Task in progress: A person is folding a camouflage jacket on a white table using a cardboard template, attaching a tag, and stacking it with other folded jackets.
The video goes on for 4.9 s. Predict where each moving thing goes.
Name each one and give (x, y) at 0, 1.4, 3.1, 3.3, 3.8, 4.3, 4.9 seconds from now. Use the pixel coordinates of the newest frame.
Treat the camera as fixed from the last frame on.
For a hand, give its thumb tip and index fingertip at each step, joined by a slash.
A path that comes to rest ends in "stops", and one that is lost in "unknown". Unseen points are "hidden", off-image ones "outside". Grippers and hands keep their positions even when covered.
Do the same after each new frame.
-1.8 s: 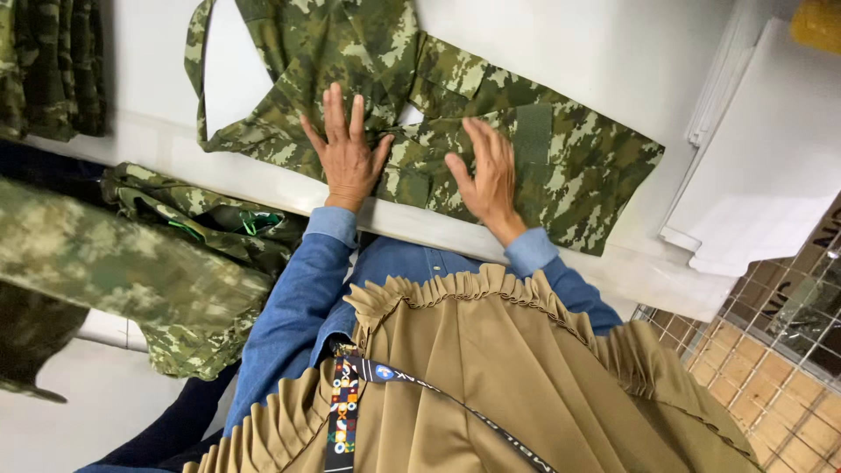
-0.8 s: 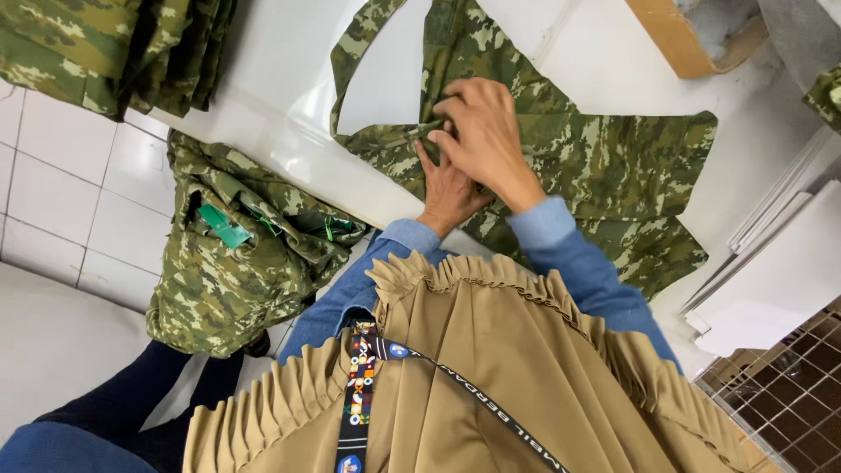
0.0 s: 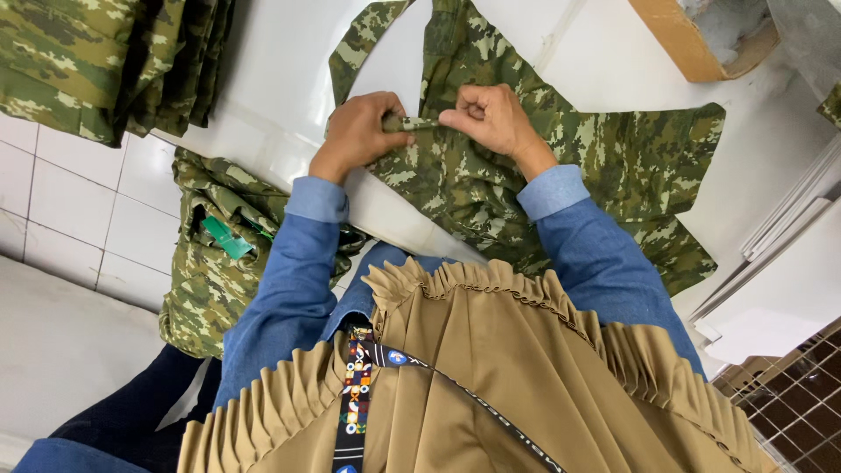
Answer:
camouflage jacket: (539, 171) (542, 160) (531, 159) (537, 175) (501, 169) (505, 166) (512, 166)
clear plastic clip: hidden hidden hidden (465, 136) (406, 87) (415, 94) (430, 89)
left hand: (413, 145)/(400, 129) (405, 108)/(389, 118) (411, 100)/(403, 104) (415, 102)/(411, 92) (404, 105)/(400, 87) (405, 105)/(399, 87) (394, 114)/(382, 85)
right hand: (438, 122)/(472, 127) (425, 108)/(431, 111) (734, 101)/(754, 91) (481, 131)/(480, 127) (411, 88)/(417, 86) (419, 87)/(412, 83) (434, 71)/(423, 37)

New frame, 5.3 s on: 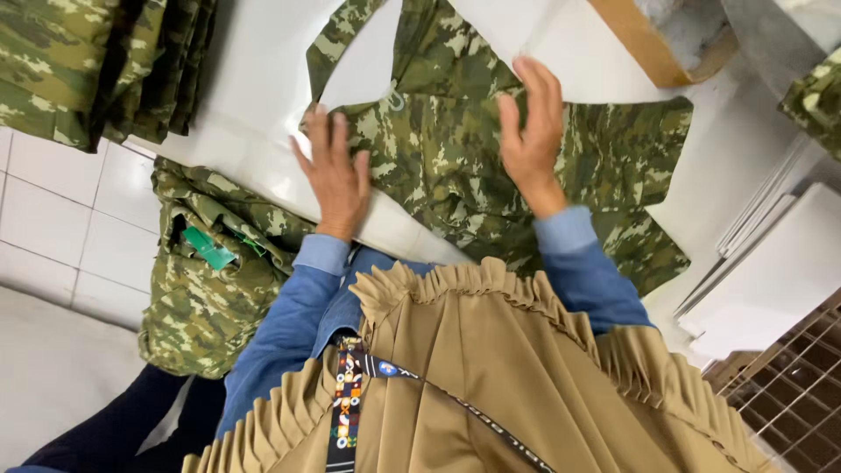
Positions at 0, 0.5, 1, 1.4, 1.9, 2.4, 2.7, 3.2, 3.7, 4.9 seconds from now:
camouflage jacket: (486, 158) (510, 162) (536, 165) (551, 162) (557, 163) (547, 170) (551, 176) (541, 179) (544, 181) (476, 154)
left hand: (364, 154)/(349, 125) (452, 196)/(453, 178) (469, 167)/(479, 168) (479, 165)/(515, 140) (503, 182)/(518, 169) (500, 175)/(502, 154) (498, 172)/(487, 162) (544, 282)/(559, 244) (553, 270)/(548, 265) (502, 134)/(487, 141)
right hand: (497, 100)/(506, 68) (480, 210)/(492, 201) (511, 197)/(515, 195) (577, 203)/(582, 185) (684, 185)/(713, 174) (617, 247)/(626, 257) (660, 236)/(655, 248) (627, 216)/(641, 206) (598, 177)/(634, 162) (463, 132)/(476, 123)

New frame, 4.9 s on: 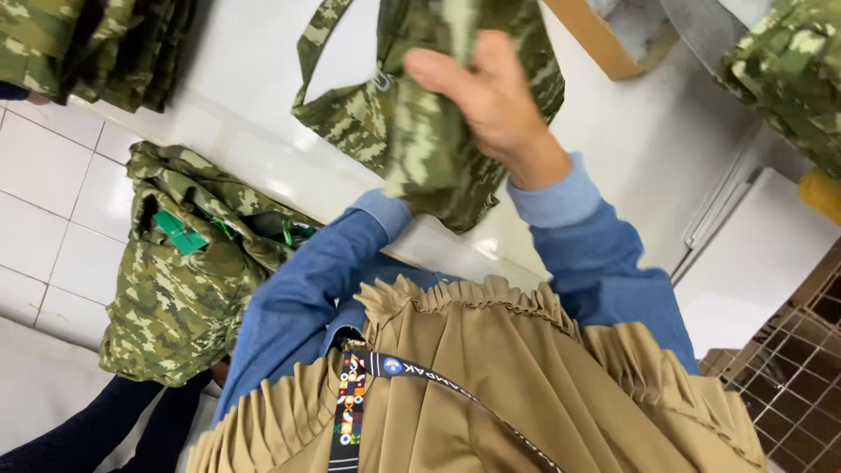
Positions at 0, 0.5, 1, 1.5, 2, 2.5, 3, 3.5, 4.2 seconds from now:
camouflage jacket: (440, 118) (390, 95) (436, 103) (472, 146) (481, 171) (481, 160) (481, 155) (482, 160) (486, 168)
left hand: (468, 114)/(454, 120) (386, 167)/(382, 158) (407, 201)/(408, 187) (393, 197)/(400, 217) (406, 220)/(398, 214) (413, 96)/(406, 113) (421, 69)/(412, 94) (468, 147)/(453, 108) (458, 137)/(439, 118)
right hand: (418, 68)/(432, 66) (464, 41)/(452, 24) (532, 119)/(538, 147) (557, 193)/(552, 209) (568, 173)/(571, 160) (560, 65)/(561, 102) (495, 114)/(517, 60) (471, 119)/(478, 77) (481, 79)/(516, 32)

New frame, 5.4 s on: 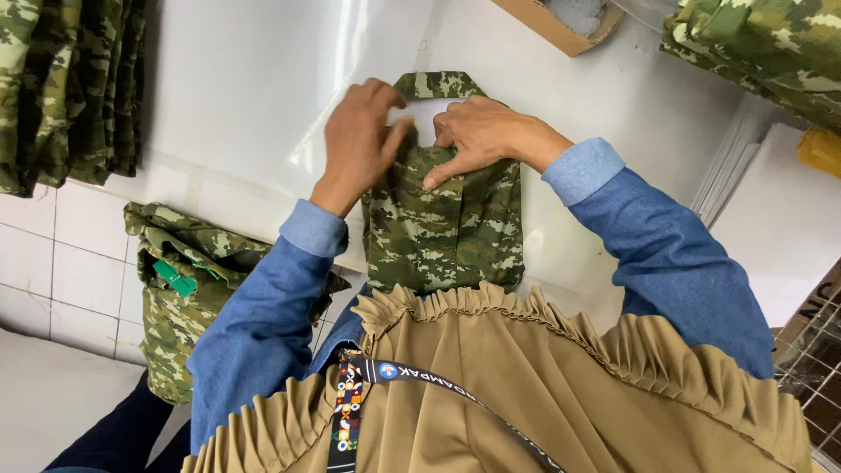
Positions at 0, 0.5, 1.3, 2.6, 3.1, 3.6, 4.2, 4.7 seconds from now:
camouflage jacket: (444, 191) (440, 179) (437, 187) (446, 194) (452, 194) (435, 207) (436, 204) (443, 210)
clear plastic clip: hidden hidden hidden hidden hidden (371, 134) (368, 135) (375, 153)
left hand: (413, 129)/(399, 137) (416, 152)/(386, 148) (361, 124)/(368, 123) (376, 133)/(369, 146) (376, 134)/(374, 144) (382, 131)/(379, 141) stops
right hand: (426, 192)/(454, 163) (430, 141)/(478, 138) (391, 139)/(411, 125) unknown

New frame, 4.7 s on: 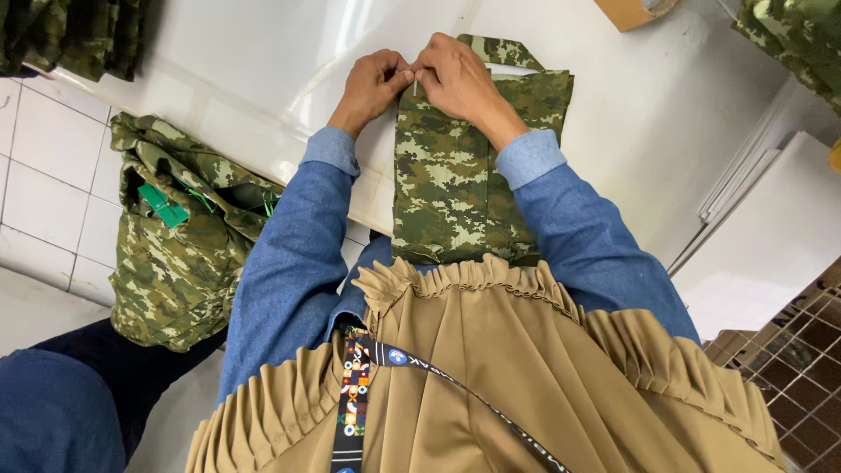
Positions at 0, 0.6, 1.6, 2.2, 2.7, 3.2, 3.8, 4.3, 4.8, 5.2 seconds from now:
camouflage jacket: (469, 164) (479, 152) (476, 156) (463, 152) (465, 150) (467, 150) (469, 152) (468, 152) (467, 153) (484, 149)
left hand: (421, 73)/(413, 81) (544, 98)/(537, 72) (547, 88)/(537, 73) (538, 74)/(522, 80) (539, 66)/(529, 72) (543, 70)/(532, 78) (545, 71)/(532, 76) (548, 69)/(526, 74) (500, 92)/(474, 50) (439, 195)/(424, 165)
right hand: (416, 76)/(413, 75) (551, 102)/(567, 71) (557, 80)/(560, 79) unknown

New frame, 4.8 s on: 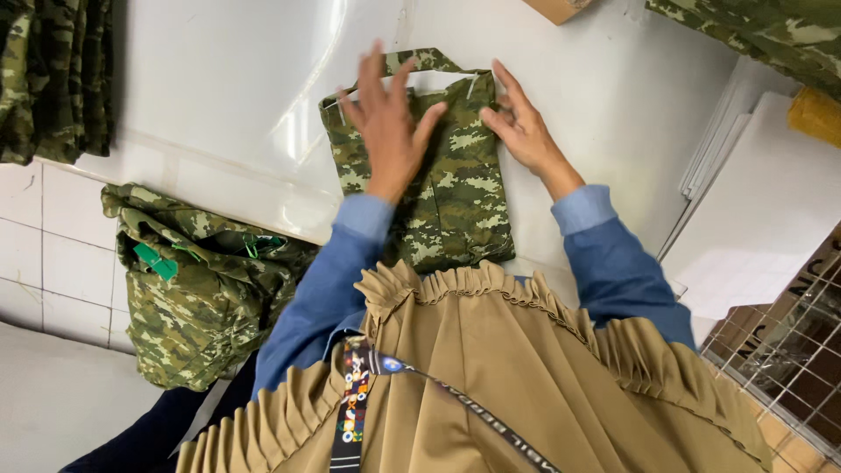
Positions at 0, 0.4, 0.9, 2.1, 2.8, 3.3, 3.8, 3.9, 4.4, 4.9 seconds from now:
camouflage jacket: (427, 168) (440, 162) (381, 151) (379, 114) (417, 164) outside outside outside hidden hidden
green hang tag: hidden hidden (302, 58) (348, 41) (401, 76) hidden hidden hidden hidden hidden
left hand: (436, 109)/(404, 75) (403, 214)/(388, 186) (296, 121)/(290, 125) (348, 128)/(356, 104) (344, 191)/(330, 165) outside (794, 12)/outside (604, 141)/(609, 86) (387, 259)/(391, 247) (343, 203)/(350, 190)
right hand: (490, 111)/(497, 78) (472, 194)/(479, 136) (349, 174)/(348, 160) (402, 104)/(414, 104) (502, 197)/(528, 161) unknown

